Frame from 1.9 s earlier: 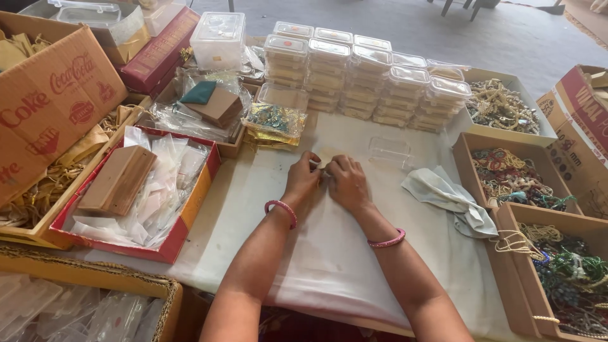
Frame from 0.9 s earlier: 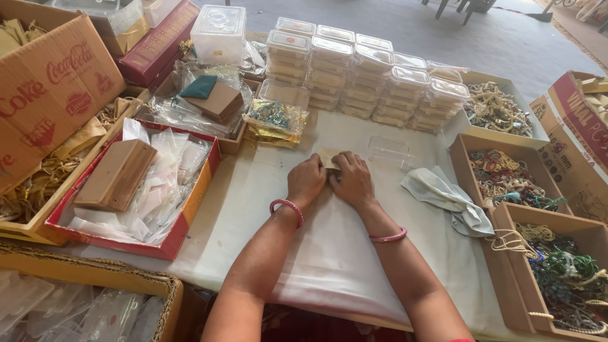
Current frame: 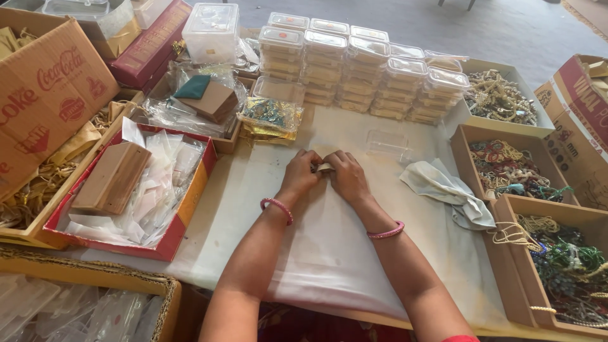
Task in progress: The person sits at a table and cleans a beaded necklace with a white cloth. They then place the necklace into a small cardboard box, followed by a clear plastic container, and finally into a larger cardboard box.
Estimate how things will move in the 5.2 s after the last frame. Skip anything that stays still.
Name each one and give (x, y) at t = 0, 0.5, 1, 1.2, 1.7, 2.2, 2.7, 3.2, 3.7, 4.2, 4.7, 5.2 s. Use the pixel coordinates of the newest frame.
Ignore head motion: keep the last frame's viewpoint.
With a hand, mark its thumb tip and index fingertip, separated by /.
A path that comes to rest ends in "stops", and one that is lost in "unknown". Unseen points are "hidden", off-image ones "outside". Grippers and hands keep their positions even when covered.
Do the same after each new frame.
small tan drawstring pouch: (325, 166) (324, 162) (326, 168) (320, 170) (371, 154) (349, 185) (346, 160) (338, 167) (339, 174) (346, 170) (337, 175) (339, 175)
clear plastic lidded container: (388, 145) (388, 145) (388, 145) (388, 145) (387, 146) (343, 152) (348, 150) (341, 157) (339, 160) stops
left hand: (323, 172)/(320, 163) (318, 169)/(316, 167) (324, 176)/(324, 163) (311, 162)/(312, 157) (326, 163)/(326, 159) (332, 168)/(322, 138) (345, 179)/(331, 155) (335, 189)/(324, 158) (337, 176)/(332, 165) (338, 172)/(330, 166) (336, 174)/(330, 165) (331, 175)/(330, 166)
right hand: (330, 171)/(325, 160) (324, 173)/(329, 163) (324, 176)/(328, 164) (316, 185)/(317, 151) (380, 142)/(387, 134) (353, 179)/(350, 172) (359, 153)/(359, 146) (350, 158)/(350, 149) (345, 165)/(342, 160) (361, 184)/(369, 171) (343, 169)/(339, 166) (347, 169)/(348, 163)

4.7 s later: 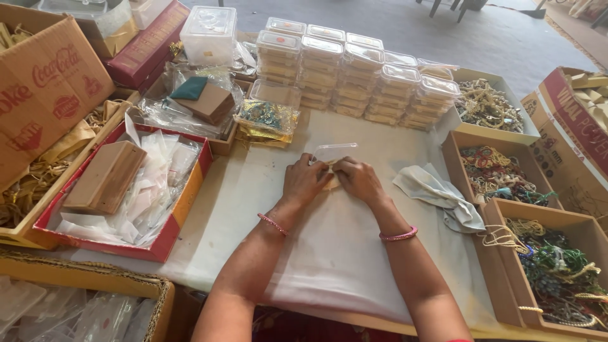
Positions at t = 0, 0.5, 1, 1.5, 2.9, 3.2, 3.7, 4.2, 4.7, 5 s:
small tan drawstring pouch: (332, 177) (334, 177) (336, 179) (340, 180) (338, 169) (338, 168) (348, 155) (320, 121) (405, 41) hidden
clear plastic lidded container: (334, 161) (334, 165) (335, 166) (341, 175) (340, 166) (341, 165) (349, 151) (320, 117) (405, 35) (390, 45)
left hand: (331, 176)/(325, 167) (326, 177)/(325, 168) (327, 176)/(328, 168) (339, 198)/(341, 167) (330, 166)/(332, 155) (331, 168)/(334, 157) (343, 164)/(344, 156) (351, 176)/(342, 179) stops
right hand: (338, 171)/(334, 167) (342, 171)/(343, 165) (346, 169)/(342, 165) (363, 156)/(354, 173) (347, 171)/(348, 153) (344, 172)/(348, 152) (352, 166)/(353, 154) (339, 126)/(331, 119) (420, 44)/(415, 41) (404, 54)/(399, 50)

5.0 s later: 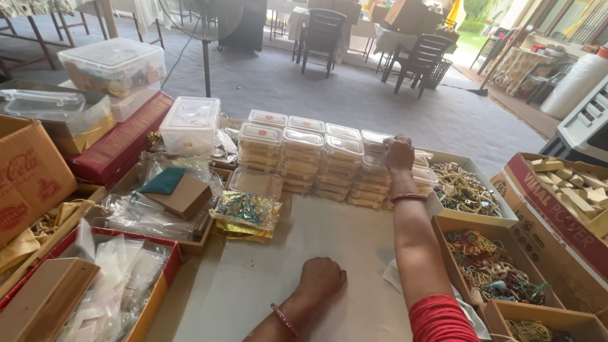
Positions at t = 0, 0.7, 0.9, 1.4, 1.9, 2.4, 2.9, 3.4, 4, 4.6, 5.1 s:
clear plastic lidded container: (421, 157) (405, 154) (403, 154) (402, 153) (402, 153) (401, 152) (405, 150) (419, 155) stops
tangle of green and cream bead necklaces: (537, 333) (537, 333) (537, 333) (537, 333) (537, 333) (537, 333) (537, 333) (537, 333) (537, 333) (537, 333) outside
right hand: (390, 144)/(385, 140) (402, 156)/(405, 155) (402, 158)/(403, 154) (395, 162)/(399, 156) (397, 161)/(395, 154) (398, 163)/(399, 155) (395, 160)/(398, 152) (426, 190)/(423, 162) (427, 188)/(433, 172) outside/(560, 327) outside

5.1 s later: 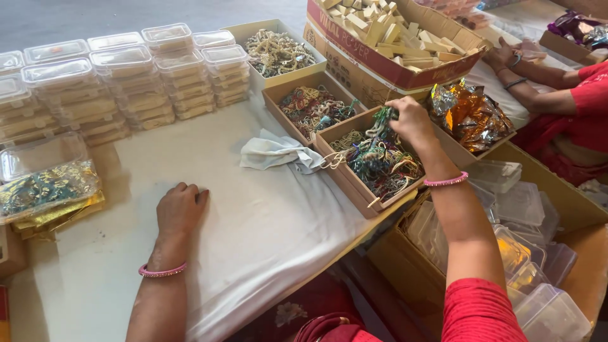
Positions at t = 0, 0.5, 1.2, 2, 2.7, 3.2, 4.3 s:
dark beaded necklace: hidden hidden hidden hidden (404, 161) (415, 115) (241, 198)
red beaded necklace: hidden hidden hidden hidden hidden (399, 161) (276, 202)
tangle of green and cream bead necklaces: (380, 154) (372, 161) (373, 158) (373, 157) (373, 156) (377, 167) (377, 167)
left hand: (206, 192)/(197, 197) (206, 194)/(197, 199) (208, 193)/(199, 196) (208, 194)/(199, 198) (207, 195)/(198, 199) (211, 193)/(202, 197) (220, 199)/(217, 194)
right hand: (390, 120)/(386, 106) (381, 151)/(377, 145) (398, 168)/(396, 158) (409, 179)/(411, 173) (404, 179)/(405, 174) (437, 72)/(425, 63) (299, 194)/(296, 193)

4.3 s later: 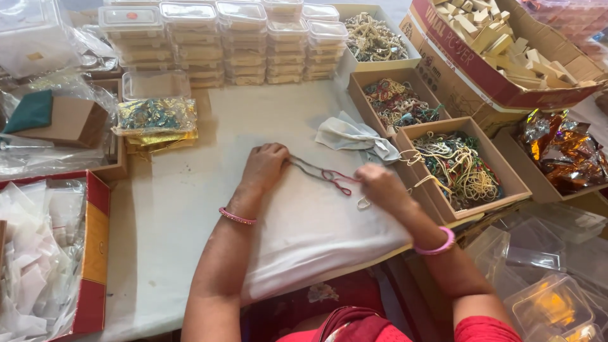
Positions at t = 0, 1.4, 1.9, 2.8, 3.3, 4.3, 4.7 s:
white cloth: (355, 137) (342, 131) (255, 162) (256, 145) (242, 139) (286, 116) (229, 131)
dark beaded necklace: (309, 168) (284, 159) (232, 160) (221, 156) (226, 167) (249, 143) (277, 129)
left hand: (290, 164)/(287, 158) (244, 150)/(247, 146) (214, 155)/(217, 148) (210, 156)/(206, 149) (223, 160)/(216, 152) (226, 154)/(215, 150) (229, 152)/(220, 151)
right hand: (365, 179)/(362, 177) (346, 147)/(349, 123) (267, 172)/(243, 165) (276, 158)/(264, 155) (260, 158)/(240, 150) (275, 139)/(274, 121) (253, 153)/(242, 131)

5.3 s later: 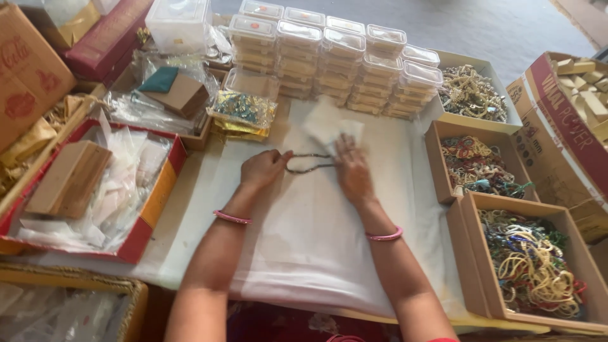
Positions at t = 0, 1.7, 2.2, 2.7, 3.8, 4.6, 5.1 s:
white cloth: (334, 128) (320, 142) (320, 140) (319, 145) (333, 141) (377, 133) (364, 130)
dark beaded necklace: (310, 162) (305, 159) (305, 159) (305, 159) (305, 159) (336, 156) (330, 160)
left hand: (289, 156)/(280, 164) (395, 284)/(413, 231) unknown
right hand: (337, 159)/(339, 140) (330, 163)/(325, 151) (330, 161)/(325, 149) (330, 166)/(324, 153) (343, 159)/(338, 147) (372, 150)/(375, 139) (351, 155)/(361, 139)

